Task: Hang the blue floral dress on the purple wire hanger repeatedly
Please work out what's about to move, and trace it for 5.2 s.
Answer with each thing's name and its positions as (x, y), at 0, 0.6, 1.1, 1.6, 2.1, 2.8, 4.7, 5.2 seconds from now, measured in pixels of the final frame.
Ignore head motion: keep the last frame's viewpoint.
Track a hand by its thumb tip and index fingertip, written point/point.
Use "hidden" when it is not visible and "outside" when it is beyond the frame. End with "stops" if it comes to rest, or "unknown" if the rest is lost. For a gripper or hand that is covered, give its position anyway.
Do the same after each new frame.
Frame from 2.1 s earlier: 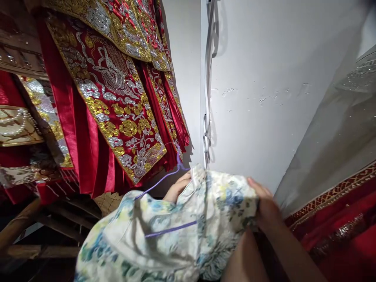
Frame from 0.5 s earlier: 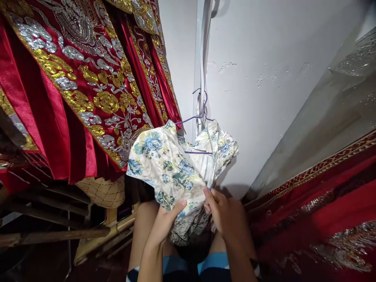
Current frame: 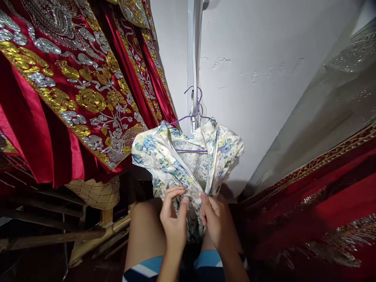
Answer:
blue floral dress: (187, 172) (182, 166) (194, 167) (184, 167) (179, 168) (193, 169) (208, 188) (204, 235)
left hand: (186, 199)/(185, 195) (189, 205)/(191, 199) (192, 204)/(197, 202) (192, 207)/(194, 208) (190, 205)/(193, 207) (191, 180)/(194, 180) (172, 192)/(178, 195) (200, 203)/(204, 210)
right hand: (202, 195)/(204, 220) (189, 202)/(193, 229) (196, 197)/(196, 221) (201, 183)/(205, 202) (197, 140)/(204, 155) (208, 124)/(211, 141) (210, 192)/(211, 207) (213, 204)/(201, 213)

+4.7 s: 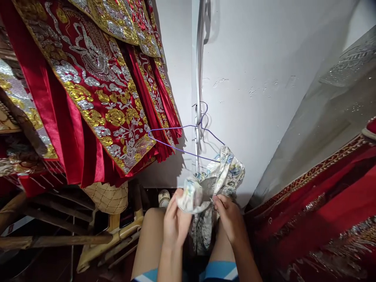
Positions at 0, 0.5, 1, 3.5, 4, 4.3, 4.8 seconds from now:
blue floral dress: (211, 192) (207, 235) (197, 203) (216, 195) (203, 190) (198, 188) (190, 185)
purple wire hanger: (189, 139) (189, 139) (189, 139) (205, 136) (201, 137) (199, 138) (196, 140)
left hand: (179, 194)/(183, 197) (203, 204)/(208, 211) (182, 213)/(176, 218) (189, 136)/(188, 142) unknown
right hand: (213, 196)/(215, 211) (215, 207)/(205, 216) (212, 155)/(209, 147) (269, 169)/(242, 154) (225, 210)/(206, 199) (215, 201)/(209, 204) (209, 196)/(208, 206)

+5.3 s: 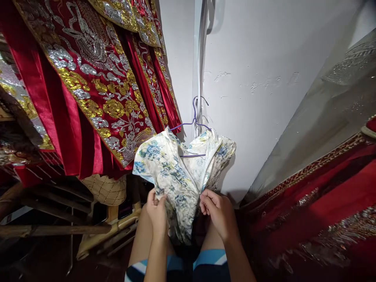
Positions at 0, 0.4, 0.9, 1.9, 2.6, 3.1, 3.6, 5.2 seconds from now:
blue floral dress: (183, 179) (197, 171) (188, 167) (193, 166) (192, 167) (193, 171) (198, 177) (199, 195)
left hand: (165, 193)/(159, 188) (194, 199)/(195, 196) (196, 199)/(197, 203) (202, 201)/(202, 208) (195, 182)/(197, 181) (183, 130)/(183, 134) (156, 176)/(158, 176) (176, 207)/(155, 212)
right hand: (200, 194)/(204, 208) (192, 196)/(192, 206) (198, 180)/(200, 182) (202, 187)/(204, 197) (200, 143)/(199, 148) (199, 154)/(201, 159) (206, 194)/(209, 204) (214, 154)/(209, 150)

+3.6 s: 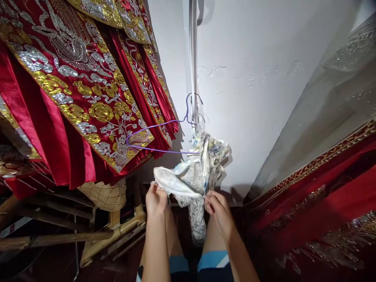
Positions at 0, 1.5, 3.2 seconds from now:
blue floral dress: (197, 179) (198, 199) (201, 180)
purple wire hanger: (176, 135) (176, 135) (193, 131)
left hand: (155, 180)/(156, 180) (174, 214)/(152, 221) (166, 136)/(161, 147)
right hand: (206, 197)/(210, 207) (212, 154)/(206, 150) (230, 142)/(231, 141)

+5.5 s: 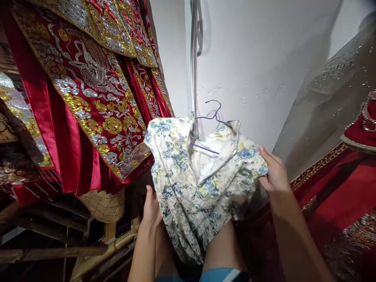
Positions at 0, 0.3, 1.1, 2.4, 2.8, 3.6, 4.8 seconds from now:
blue floral dress: (197, 188) (189, 193) (186, 190) (191, 177) (194, 179) (205, 187) (200, 221)
purple wire hanger: (210, 129) (191, 146) (195, 138) stops
left hand: (154, 182)/(167, 178) (173, 205)/(168, 194) (186, 214)/(184, 201) (196, 216)/(199, 220) (192, 162)/(194, 155) (164, 192)/(164, 189) unknown
right hand: (258, 149)/(254, 151) (242, 155)/(236, 156) (195, 209)/(204, 227) (200, 147)/(198, 153) (199, 154)/(198, 161) (220, 198)/(220, 210) (218, 183)/(218, 183)

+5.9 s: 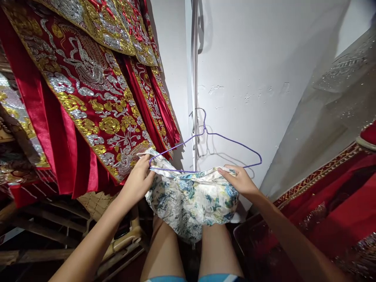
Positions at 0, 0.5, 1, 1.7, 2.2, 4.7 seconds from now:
blue floral dress: (191, 200) (181, 202) (195, 207) (212, 196) (203, 194) (172, 193)
purple wire hanger: (206, 149) (200, 151) (202, 149) (198, 144) (197, 142) (190, 142)
left hand: (157, 170)/(157, 166) (155, 163)/(153, 165) (167, 149)/(173, 147) (166, 142)/(166, 145) (165, 148)/(168, 148) (169, 211)/(175, 203)
right hand: (219, 169)/(226, 179) (211, 173)/(220, 183) (236, 178)/(244, 156) unknown

